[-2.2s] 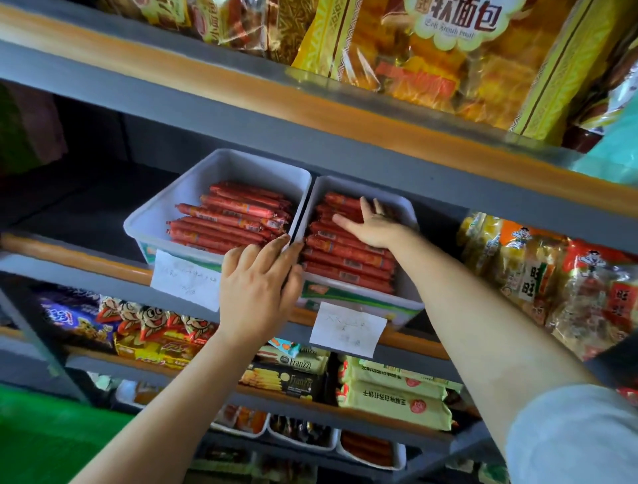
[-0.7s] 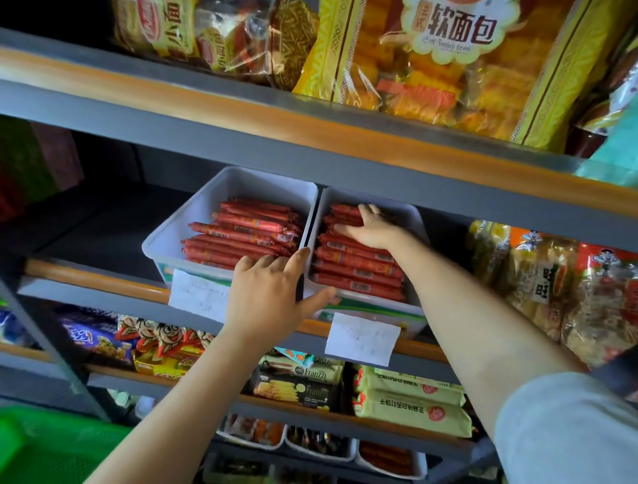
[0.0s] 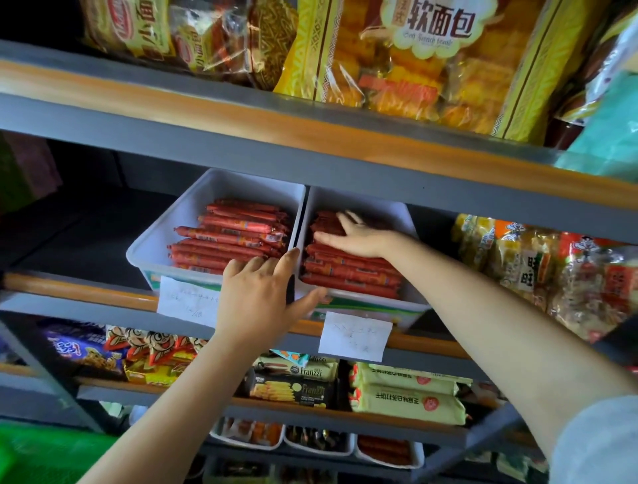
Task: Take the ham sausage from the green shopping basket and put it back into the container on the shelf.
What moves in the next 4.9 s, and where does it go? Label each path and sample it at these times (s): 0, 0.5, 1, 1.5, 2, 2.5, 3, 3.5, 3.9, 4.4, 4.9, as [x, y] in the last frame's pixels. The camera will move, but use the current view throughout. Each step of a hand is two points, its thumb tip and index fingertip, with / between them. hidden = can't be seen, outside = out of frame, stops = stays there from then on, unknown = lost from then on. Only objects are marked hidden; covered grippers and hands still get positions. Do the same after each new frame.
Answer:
pile of red ham sausages: [350, 257] [344, 253] [343, 251] [342, 250] [341, 247] [340, 246] [341, 248] [343, 250] [344, 251] stops
right hand: [315, 234]/[338, 210] [317, 266]/[330, 222] [328, 253]/[331, 216] [345, 289]/[340, 231] [347, 288]/[342, 231] [358, 286]/[341, 230] [348, 288]/[349, 231] [320, 261]/[365, 217] [326, 249]/[347, 222] [335, 237]/[361, 210] [326, 227]/[371, 209]

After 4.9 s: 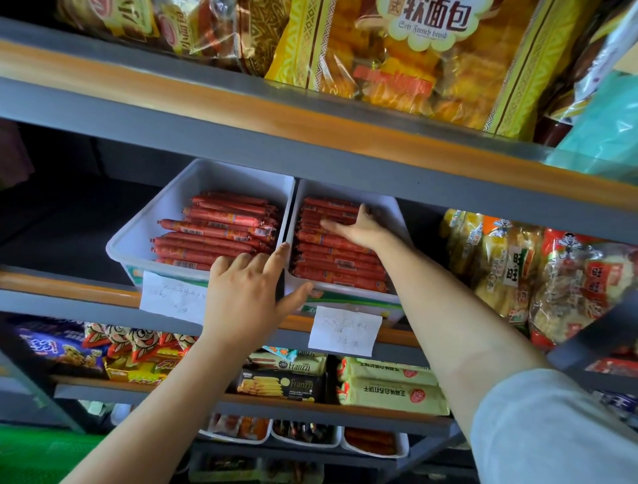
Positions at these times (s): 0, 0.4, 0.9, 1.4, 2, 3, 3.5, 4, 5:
pile of red ham sausages: [339, 247] [340, 245] [342, 243] [330, 241] [274, 215] stops
left hand: [308, 276]/[277, 246] [307, 277]/[276, 247] [309, 276]/[277, 247] [306, 281]/[275, 251] [177, 264]/[159, 261] [171, 261]/[158, 265] [173, 261]/[158, 265] [167, 259]/[158, 262] [169, 261]/[163, 261]
right hand: [317, 221]/[361, 204] [319, 218]/[354, 203] [333, 203]/[352, 199] [322, 283]/[332, 218] [274, 197]/[283, 188] [198, 248]/[225, 187] [190, 237]/[227, 181] [183, 263]/[216, 200] [181, 259]/[212, 197]

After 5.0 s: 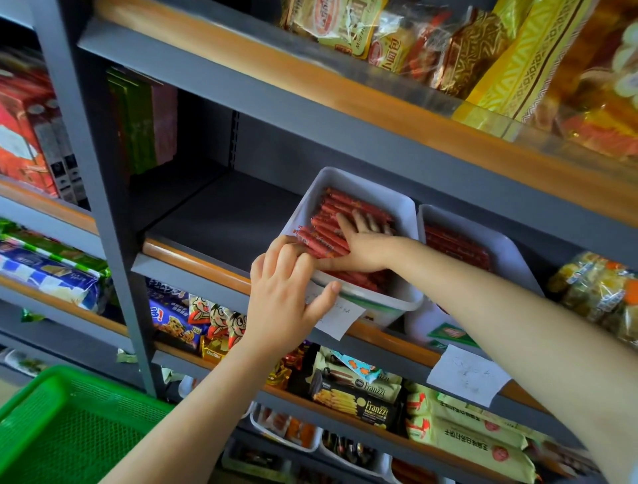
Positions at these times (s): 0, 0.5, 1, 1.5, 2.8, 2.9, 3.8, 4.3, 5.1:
pile of red ham sausages: [341, 234] [343, 242] [341, 241] [341, 240] [340, 235] [339, 235] [337, 244] stops
left hand: [331, 273]/[312, 268] [333, 273]/[311, 268] [332, 274]/[312, 269] [331, 275]/[311, 270] [335, 280]/[303, 236] [338, 281]/[306, 233] [335, 282]/[293, 218] stops
right hand: [315, 266]/[341, 209] [328, 233]/[351, 207] [321, 222]/[370, 208] [333, 225]/[384, 202] [317, 255]/[379, 207] [318, 260]/[373, 211] [324, 218]/[370, 193] [315, 215]/[351, 192] [311, 215]/[349, 203]

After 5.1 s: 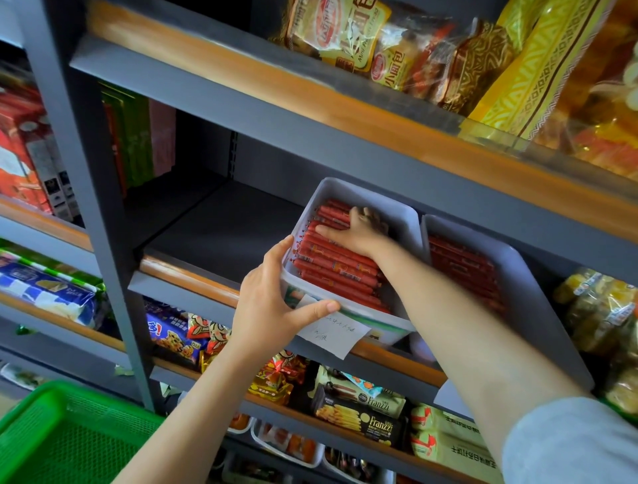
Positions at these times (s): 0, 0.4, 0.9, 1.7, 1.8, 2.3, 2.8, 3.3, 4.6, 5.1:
right hand: [312, 228]/[350, 214] [316, 225]/[346, 210] [319, 215]/[341, 216] [308, 221]/[343, 200] [320, 220]/[363, 192] [329, 228]/[384, 203] [343, 219]/[396, 212] [339, 221]/[394, 217] [336, 235]/[382, 226] [342, 241]/[387, 230]

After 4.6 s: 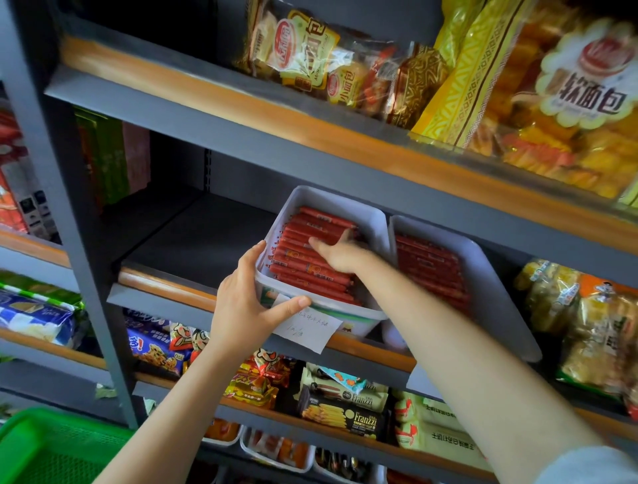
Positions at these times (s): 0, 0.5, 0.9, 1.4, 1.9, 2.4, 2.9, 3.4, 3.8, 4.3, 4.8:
right hand: [309, 239]/[353, 228] [315, 244]/[357, 231] [332, 228]/[362, 236] [304, 257]/[349, 236] [309, 262]/[351, 248] [305, 255]/[340, 254] [310, 252]/[324, 260] [311, 258]/[348, 251] [305, 262]/[345, 251] [327, 220]/[356, 225] [316, 217]/[342, 230]

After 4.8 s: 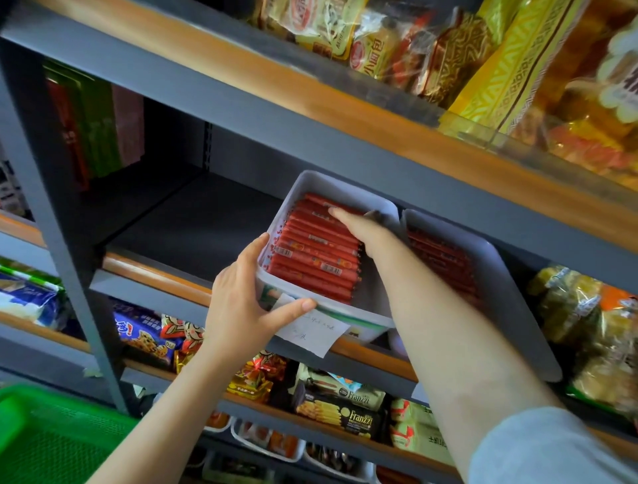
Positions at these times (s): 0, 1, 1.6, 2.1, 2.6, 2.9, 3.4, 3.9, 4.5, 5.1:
pile of red ham sausages: [318, 248] [308, 245] [311, 251] [307, 255] [313, 246] [310, 241] [327, 247] stops
pile of red ham sausages: [444, 265] [444, 265] [444, 265] [444, 265] [444, 265] [444, 265] [444, 265] [451, 288] stops
single red ham sausage: hidden [330, 206] [320, 204] [323, 220] hidden hidden hidden hidden hidden hidden
left hand: [313, 300]/[268, 236] [312, 298]/[267, 234] [313, 298]/[270, 232] [312, 299]/[271, 233] [312, 298]/[266, 234] [314, 298]/[265, 233] [366, 322]/[356, 278] [416, 348]/[416, 316] [419, 340]/[416, 318] [414, 343]/[415, 317]
right hand: [324, 206]/[350, 221] [292, 249]/[312, 210] [300, 205]/[324, 204] [315, 222]/[317, 212] [303, 269]/[318, 225] [294, 278]/[317, 222] [385, 248]/[396, 215] [437, 330]/[447, 269] [434, 335]/[446, 262] [430, 327]/[453, 294]

